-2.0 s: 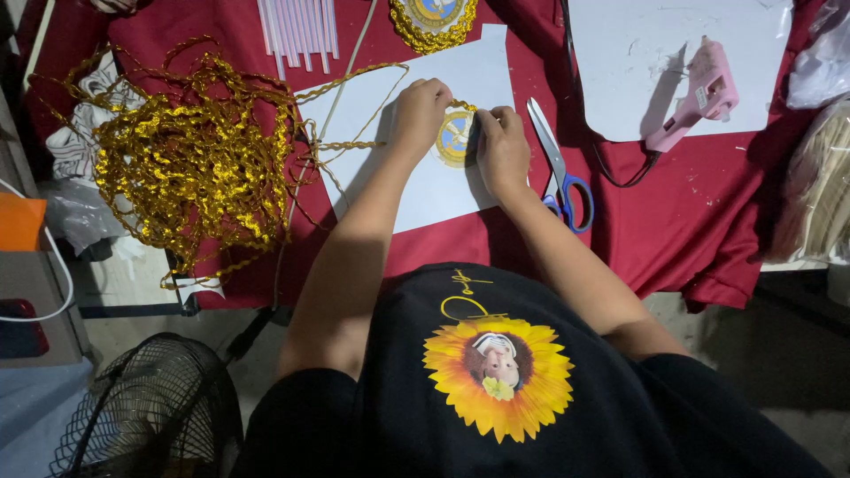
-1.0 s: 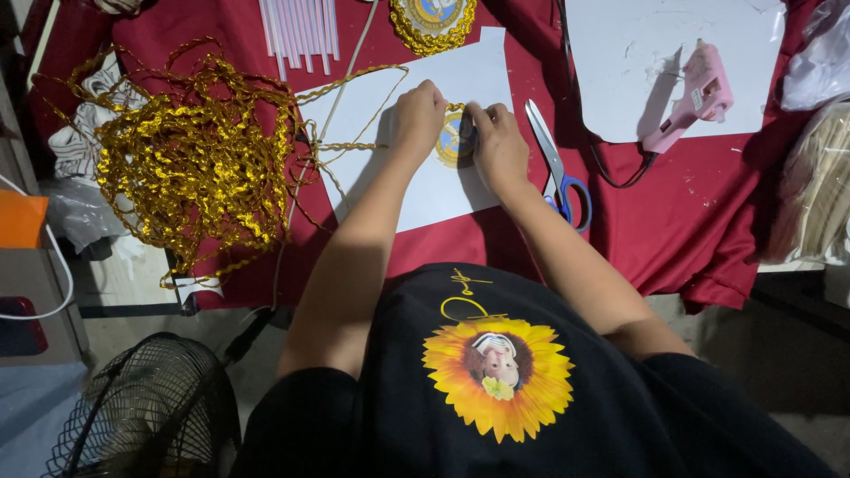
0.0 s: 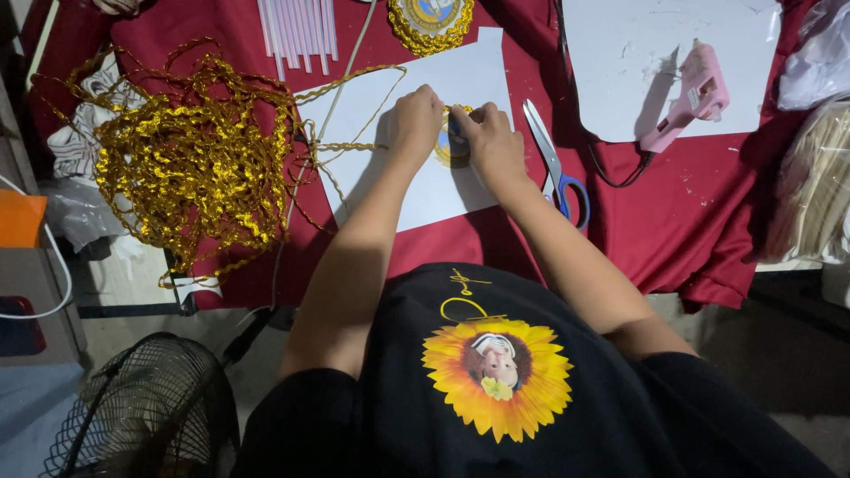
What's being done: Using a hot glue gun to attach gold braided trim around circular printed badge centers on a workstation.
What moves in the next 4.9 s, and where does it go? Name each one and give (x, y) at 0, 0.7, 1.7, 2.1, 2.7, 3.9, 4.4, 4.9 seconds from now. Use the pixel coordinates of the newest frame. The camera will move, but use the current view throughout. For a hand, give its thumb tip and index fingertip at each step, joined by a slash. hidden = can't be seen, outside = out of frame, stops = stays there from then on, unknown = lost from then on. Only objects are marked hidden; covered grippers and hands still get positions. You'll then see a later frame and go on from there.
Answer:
gold braided trim: (449, 109) (448, 109) (447, 110) (453, 109) (451, 110) (441, 105) (448, 114) (429, 125)
left hand: (439, 101)/(433, 104) (438, 109)/(429, 111) (432, 127)/(434, 109) (430, 133)/(443, 107) (432, 132)/(442, 106) (435, 122)/(428, 106) (442, 120)/(434, 116) (380, 87)/(383, 87)
right hand: (478, 140)/(454, 107) (475, 141)/(451, 106) (476, 139)/(461, 104) (486, 129)/(479, 101) (510, 106)/(512, 111) (503, 114)/(504, 117) (499, 104)/(501, 94) (482, 118)/(483, 95)

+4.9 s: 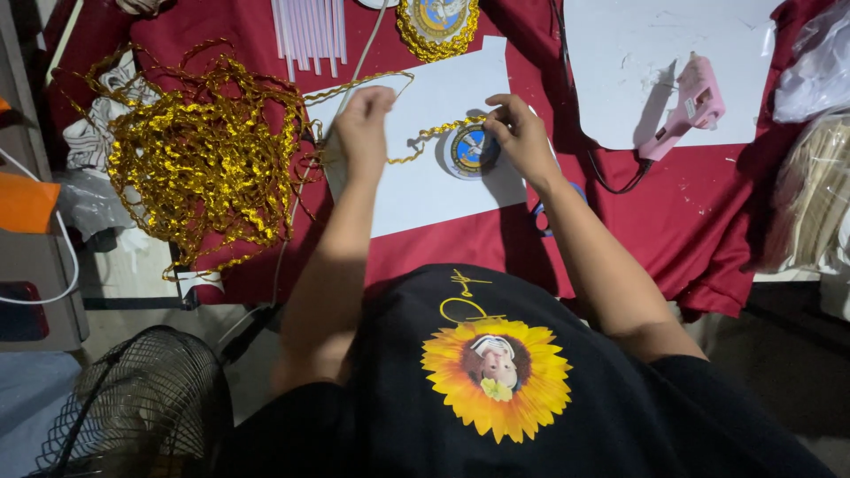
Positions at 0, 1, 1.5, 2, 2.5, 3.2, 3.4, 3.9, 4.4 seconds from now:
round printed badge center: (471, 150) (450, 163) (457, 167) (458, 158) (472, 142) (449, 157) (442, 157) (436, 134) (423, 135)
gold braided trim: (436, 130) (426, 123) (420, 122) (426, 123) (439, 95) (424, 115) (425, 118) (463, 105) (457, 112)
left hand: (388, 92)/(392, 92) (453, 138)/(448, 133) (454, 135)/(448, 126) (462, 133)/(458, 124) (402, 137)/(398, 136) (433, 149)/(430, 131) (429, 145)/(427, 122) (456, 124)/(455, 111) (465, 135)/(466, 127)
right hand: (488, 124)/(489, 102) (469, 134)/(466, 115) (501, 112)/(497, 117) (476, 142)/(474, 139) (497, 123)/(496, 123) (536, 102)/(531, 124) (551, 131)/(555, 130) (659, 125)/(697, 118) (681, 99)/(691, 94)

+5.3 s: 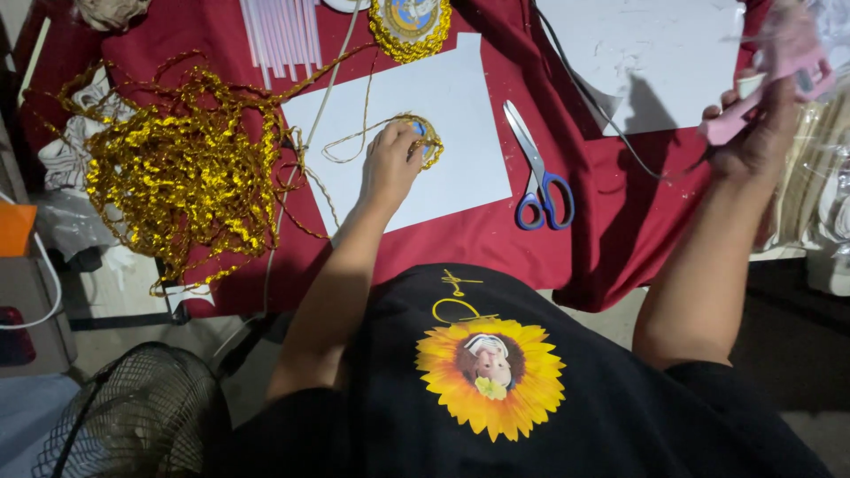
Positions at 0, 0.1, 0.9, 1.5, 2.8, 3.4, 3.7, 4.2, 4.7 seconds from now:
round printed badge center: (416, 139) (416, 139) (407, 139) (407, 139) (407, 139) (398, 137) stops
gold braided trim: (418, 138) (419, 139) (425, 103) (425, 103) (392, 113) (363, 117) (365, 115) stops
pink hot glue gun: (786, 69) (744, 69) (609, 65) (610, 94) (572, 94) (481, 112) (462, 108) (460, 109) (453, 113)
left hand: (421, 148)/(417, 137) (423, 149)/(416, 138) (521, 110)/(518, 83) (545, 89)/(538, 88) (448, 105)/(448, 105) (400, 134)/(405, 140) (406, 147)/(399, 143) (424, 151)/(412, 151) (419, 149)/(409, 150)
right hand: (792, 78)/(772, 76) (737, 93)/(716, 106) (620, 76)/(594, 73) (620, 105)/(584, 109) (581, 108)/(565, 100) (492, 118)/(492, 110) (472, 116)/(475, 108) (469, 117)/(476, 117) (462, 119)/(467, 120)

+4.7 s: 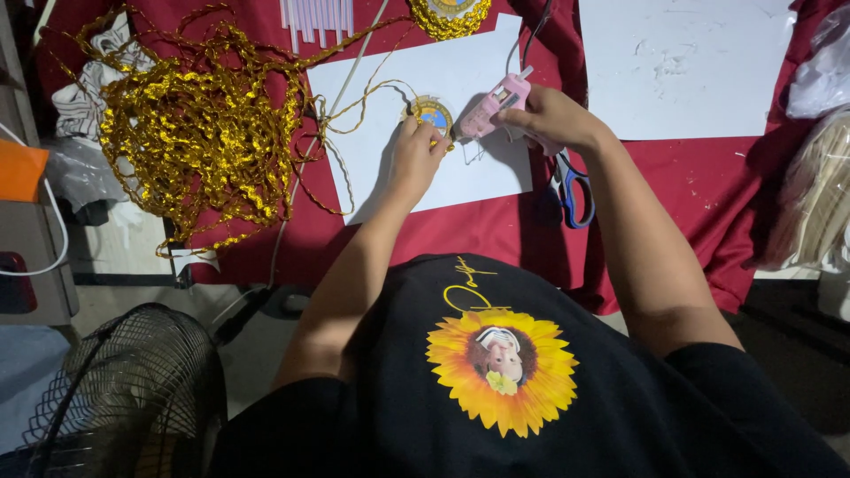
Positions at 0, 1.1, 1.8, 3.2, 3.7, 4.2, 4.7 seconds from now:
pink hot glue gun: (497, 106) (495, 104) (497, 102) (503, 93) (503, 88) (502, 82) (495, 77)
right hand: (499, 114)/(503, 115) (498, 113)/(511, 111) (500, 112)/(511, 113) (503, 103)/(512, 109) (503, 99)/(508, 105) (501, 93)/(506, 100) (497, 91)/(508, 86)

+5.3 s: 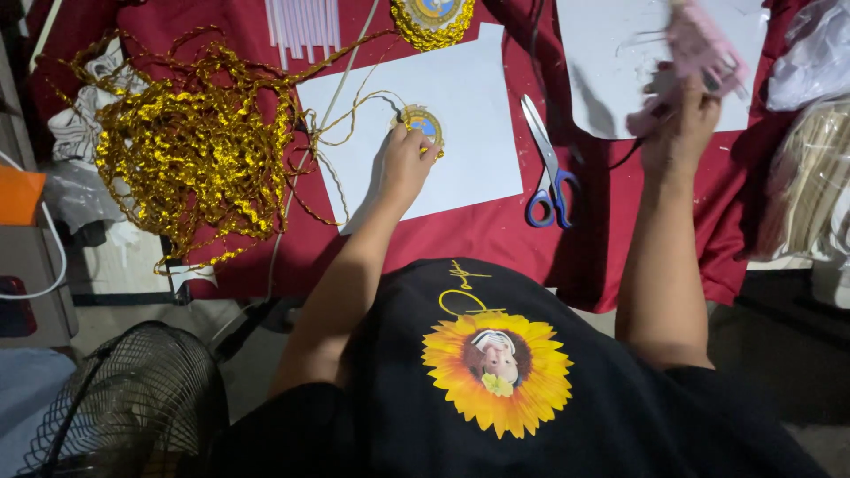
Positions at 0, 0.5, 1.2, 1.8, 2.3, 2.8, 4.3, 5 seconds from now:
gold braided trim: (396, 105) (396, 107) (400, 109) (444, 108) stops
pink hot glue gun: (693, 60) (689, 72) (699, 79) stops
left hand: (438, 147)/(427, 146) (438, 147)/(427, 148) (435, 134)/(432, 134) (438, 155)/(438, 150) (439, 169)/(452, 149) (444, 168)/(452, 143) (445, 151)/(448, 132) (430, 133)/(441, 121)
right hand: (684, 77)/(678, 58) (660, 87)/(688, 77) (434, 171)/(441, 139) (461, 130)/(462, 127) (461, 127)/(461, 121) (459, 124)/(461, 115) (456, 123)/(460, 109) (455, 139)/(453, 124)

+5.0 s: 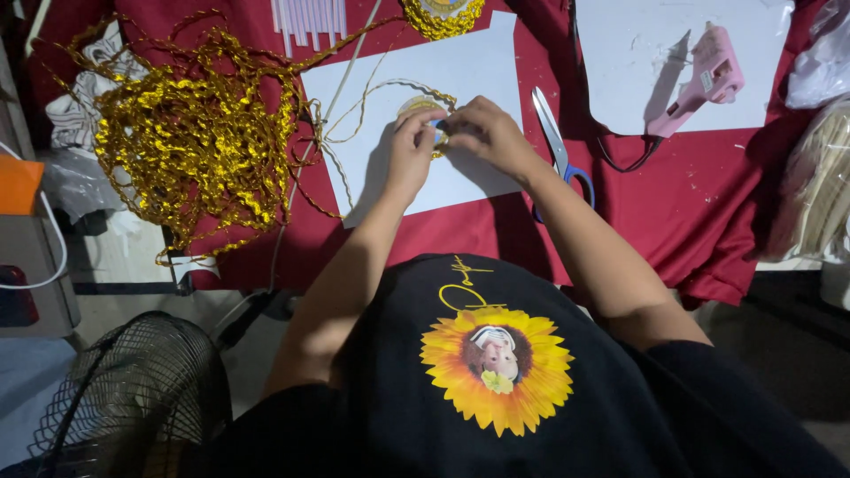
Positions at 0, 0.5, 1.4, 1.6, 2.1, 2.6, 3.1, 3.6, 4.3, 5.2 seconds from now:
round printed badge center: (424, 125) (447, 128) (464, 130) (463, 131) (460, 134) (458, 129) (458, 128) (453, 124) stops
gold braided trim: (442, 98) (460, 95) (479, 109) (475, 106) (470, 106) (469, 99) (468, 98) (452, 92) (449, 90) (446, 99)
left hand: (431, 127)/(442, 115) (430, 114)/(430, 109) (474, 107)/(473, 96) (466, 105)/(467, 99) (451, 106)/(456, 95) (456, 103)/(463, 92) (455, 103)/(463, 91) (435, 98)/(440, 87) (436, 103)/(444, 86) (432, 113)/(436, 105)
right hand: (456, 133)/(454, 118) (484, 118)/(484, 129) (502, 124)/(505, 141) (492, 151)/(496, 138) (487, 153)/(487, 140) (481, 144)/(485, 130) (484, 133)/(484, 120) (474, 126)/(475, 114) (475, 115)/(460, 91) (470, 123)/(457, 92)

